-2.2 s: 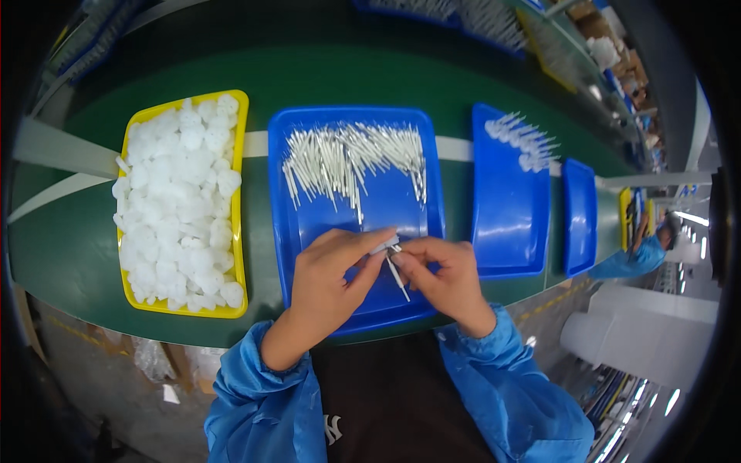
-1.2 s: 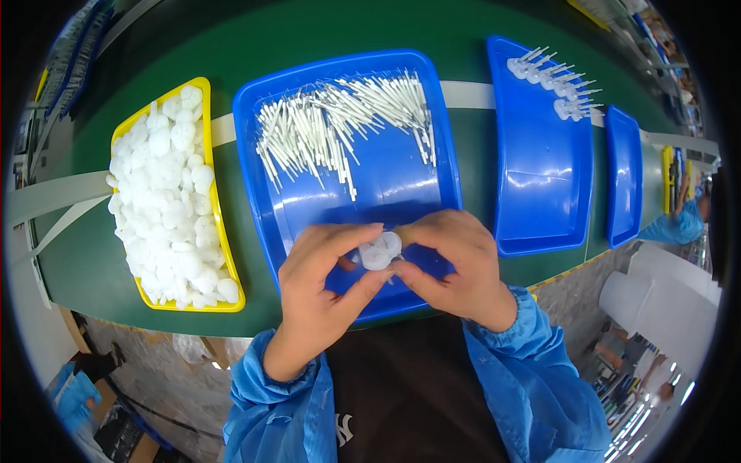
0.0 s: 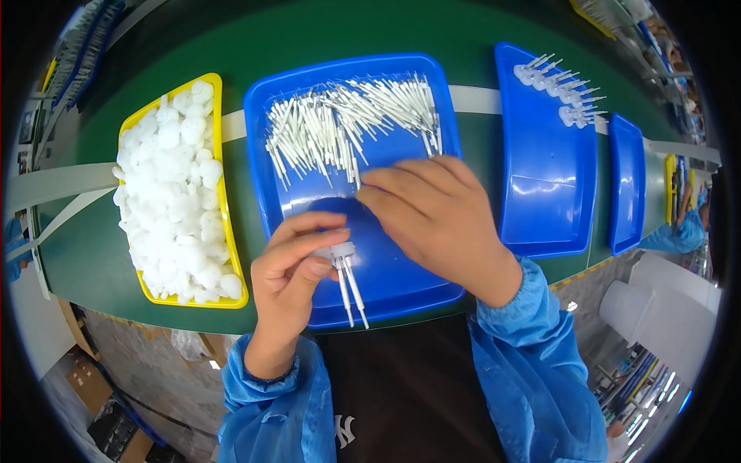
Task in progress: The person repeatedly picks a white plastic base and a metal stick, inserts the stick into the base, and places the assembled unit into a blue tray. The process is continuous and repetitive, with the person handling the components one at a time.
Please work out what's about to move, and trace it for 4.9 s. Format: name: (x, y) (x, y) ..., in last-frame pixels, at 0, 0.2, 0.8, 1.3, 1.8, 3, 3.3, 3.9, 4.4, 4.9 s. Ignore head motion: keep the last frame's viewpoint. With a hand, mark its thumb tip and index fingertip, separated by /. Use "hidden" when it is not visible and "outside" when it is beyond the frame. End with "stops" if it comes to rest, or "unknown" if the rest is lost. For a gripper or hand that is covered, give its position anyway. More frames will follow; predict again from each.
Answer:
white plastic base: (337, 250) (332, 268) (352, 234) (351, 222) (357, 227) (368, 237) (379, 245) (388, 255) (388, 233) (548, 131)
white plastic base: (307, 263) (307, 263) (307, 263) (307, 263) (307, 263) (307, 263) (307, 263) (307, 263) (307, 263) (328, 257)
white metal-tipped stick: (355, 292) (317, 306) hidden hidden hidden hidden hidden hidden hidden hidden
left hand: (328, 256)/(342, 230) (319, 259)/(336, 237) (348, 256)/(346, 200) (343, 244)/(340, 199) (347, 244)/(353, 205) (375, 259)/(363, 214) (371, 256)/(380, 222) (359, 268)/(373, 230) (307, 274)/(305, 238) (321, 271)/(318, 246)
right hand: (384, 215)/(376, 200) (383, 203)/(379, 194) (379, 245)/(371, 227) (389, 251)/(388, 235) (380, 244)/(384, 232) (393, 245)/(395, 221) (389, 254)/(389, 222) (399, 253)/(403, 238) (427, 249)/(418, 227) (547, 150)/(550, 141)

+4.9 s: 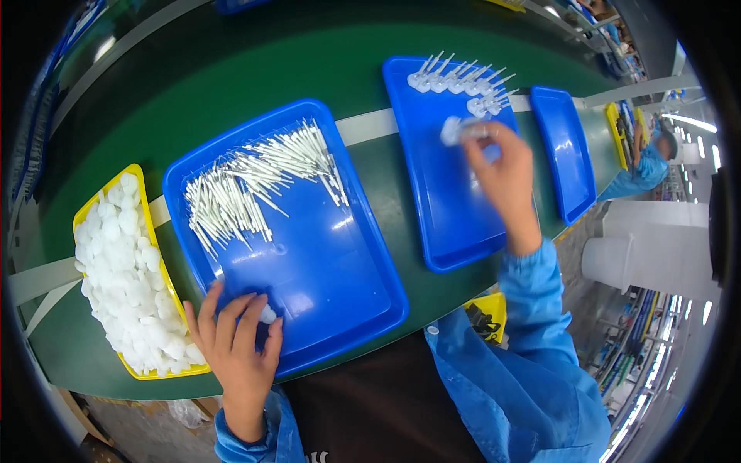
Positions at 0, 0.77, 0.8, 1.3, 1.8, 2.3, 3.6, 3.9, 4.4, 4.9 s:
white plastic base: (454, 131) (458, 100) stops
white plastic base: (266, 313) (275, 293) (274, 295) (251, 292) (265, 293) (273, 284) (265, 286) (271, 290) (270, 287) (282, 297)
white metal-tipped stick: hidden hidden hidden (296, 170) (317, 285) (309, 290) (301, 281) (292, 280) (310, 282) (268, 268)
left hand: (269, 324)/(258, 303) (282, 307)/(275, 271) (281, 307)/(273, 271) (278, 301)/(257, 262) (279, 300)/(272, 263) (286, 296)/(268, 252) (271, 289)/(264, 260) (277, 299)/(269, 265) (290, 302)/(270, 267) (297, 301)/(281, 277)
right hand: (458, 150)/(459, 139) (363, 195)/(351, 177) (348, 193)/(335, 177) (316, 178)/(303, 170) (308, 295)/(298, 281) (317, 297)/(307, 280) (292, 294)/(297, 284) (294, 288)/(299, 278) (294, 291)/(296, 280) (309, 299)/(298, 271)

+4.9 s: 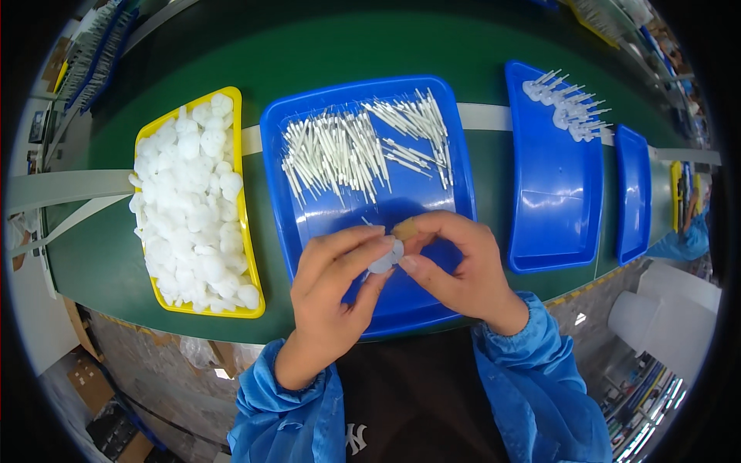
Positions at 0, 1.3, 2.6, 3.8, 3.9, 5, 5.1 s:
white plastic base: (386, 256) (366, 247) (385, 241) (387, 253) (387, 253) (418, 273) (410, 272)
white metal-tipped stick: (369, 225) (375, 286) (409, 270) (408, 281) (408, 280) hidden hidden
white metal-tipped stick: hidden (419, 155) (418, 255) (404, 251) (404, 251) hidden hidden
left hand: (385, 266)/(385, 237) (369, 260)/(370, 223) (381, 253)/(389, 221) (380, 270)/(387, 236) (382, 271)/(388, 236) (414, 282)/(429, 252) (413, 292)/(427, 263)
right hand: (402, 266)/(401, 235) (442, 159)/(433, 150) (416, 267)/(419, 249) (400, 261)/(406, 251) (400, 261)/(406, 251) (428, 257)/(424, 247) (444, 248)/(438, 247)

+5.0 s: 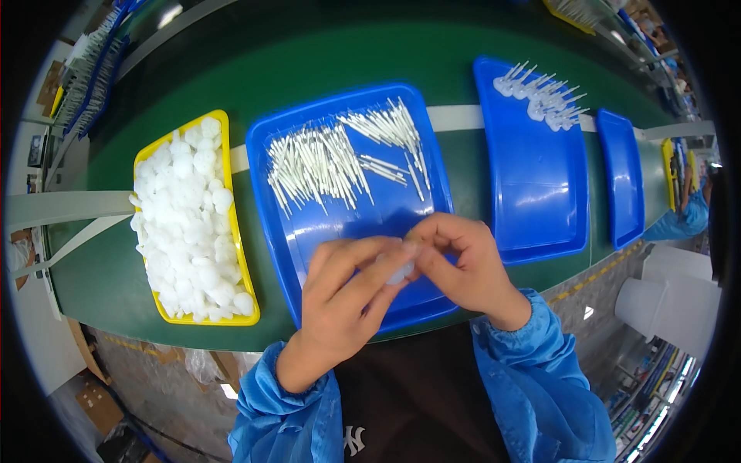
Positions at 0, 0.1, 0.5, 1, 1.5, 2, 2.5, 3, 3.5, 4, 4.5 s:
white plastic base: (401, 271) (392, 270) (383, 277) (369, 249) (362, 255) (363, 258) (347, 254) (325, 250) (331, 252) (345, 259) (351, 243)
white metal-tipped stick: hidden hidden (366, 312) (358, 284) (350, 282) (349, 289) hidden hidden hidden hidden (347, 283)
white metal-tipped stick: hidden hidden (388, 313) (377, 282) (369, 284) (368, 288) (344, 285) (312, 280) (318, 283) (350, 294) (367, 279)
left hand: (398, 281)/(407, 249) (398, 290)/(407, 260) (388, 281)/(392, 259) (359, 250)/(374, 229) (355, 251)/(366, 232) (354, 254)/(366, 238) (333, 250)/(342, 236) (327, 245)/(322, 228) (329, 249)/(329, 232) (335, 260)/(336, 235) (338, 248)/(350, 223)
right hand: (409, 255)/(405, 246) (425, 246)/(420, 246) (444, 318)/(443, 313) (406, 205)/(409, 193) (410, 226)/(424, 214) (505, 330)/(509, 325) (485, 335)/(488, 331) (455, 366)/(456, 356) (418, 402)/(422, 396) (472, 379)/(473, 374) (395, 185)/(392, 170)

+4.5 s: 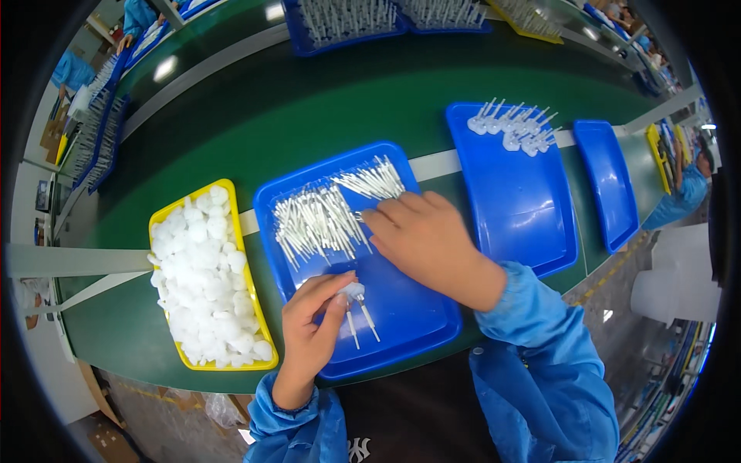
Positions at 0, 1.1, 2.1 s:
white plastic base: (352, 291) (342, 268) (358, 284)
white metal-tipped stick: (352, 325) (363, 298) (383, 308)
white metal-tipped stick: (369, 321) (371, 290) (386, 302)
white metal-tipped stick: (360, 215) (382, 277) (371, 278)
left hand: (341, 296)/(349, 273) (340, 287)/(335, 253) (352, 301)/(353, 270)
right hand: (386, 236)/(381, 223) (379, 285)/(374, 269) (370, 284)/(373, 278)

